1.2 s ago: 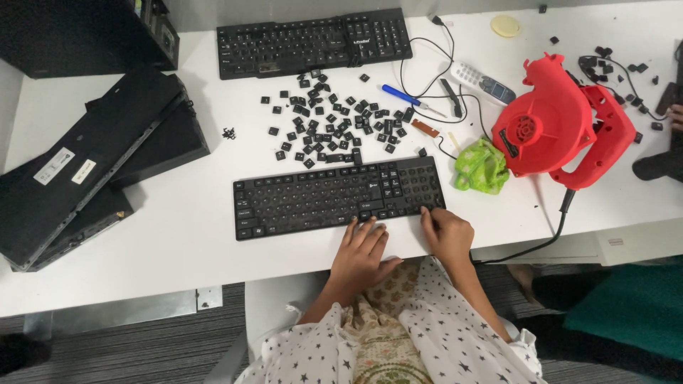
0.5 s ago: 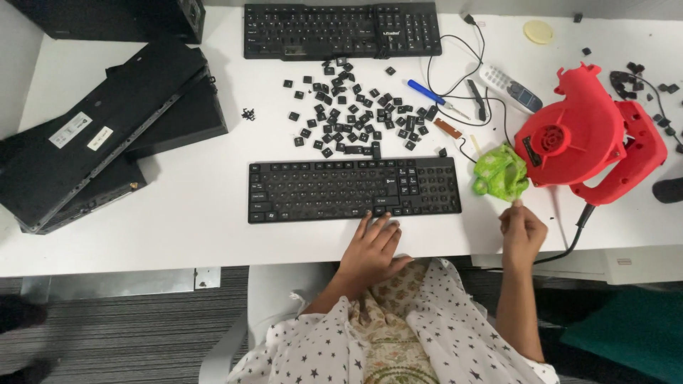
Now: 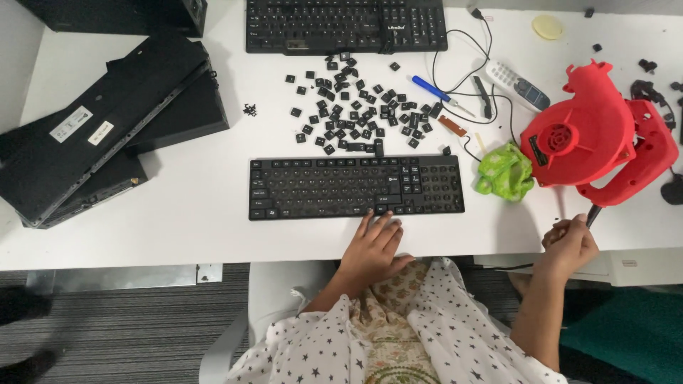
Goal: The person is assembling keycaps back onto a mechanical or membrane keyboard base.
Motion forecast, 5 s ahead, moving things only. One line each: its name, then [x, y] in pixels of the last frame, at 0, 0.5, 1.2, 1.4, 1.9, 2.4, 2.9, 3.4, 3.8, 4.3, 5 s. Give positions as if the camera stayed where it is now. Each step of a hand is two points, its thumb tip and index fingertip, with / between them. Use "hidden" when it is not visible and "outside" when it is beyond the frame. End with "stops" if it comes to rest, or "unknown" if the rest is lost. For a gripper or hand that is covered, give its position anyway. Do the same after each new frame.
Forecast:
right hand: [586, 215]/[560, 232] [527, 201]/[509, 220] [647, 237]/[650, 233] [638, 224]/[646, 213] [615, 201]/[632, 204] [607, 211]/[643, 198] [600, 217]/[646, 210] [597, 218]/[633, 209] [597, 218]/[632, 208] [596, 217]/[633, 207] [633, 226]/[647, 220]

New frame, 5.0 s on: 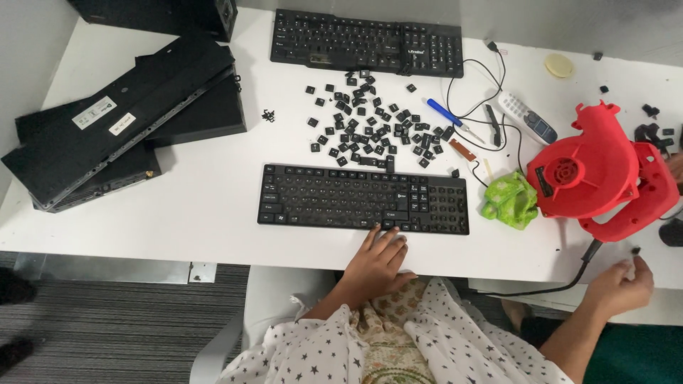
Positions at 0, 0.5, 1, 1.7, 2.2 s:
small black keycap: [636, 251] [638, 253] [640, 255] [439, 219] [400, 227]
left hand: [415, 278]/[404, 247] [413, 279]/[402, 247] [415, 275]/[404, 245] [410, 253]/[405, 234] [397, 234]/[397, 217]
right hand: [627, 261]/[640, 256] [597, 246]/[627, 228] [629, 255]/[633, 245] [436, 224]/[441, 216] [405, 225]/[405, 223]

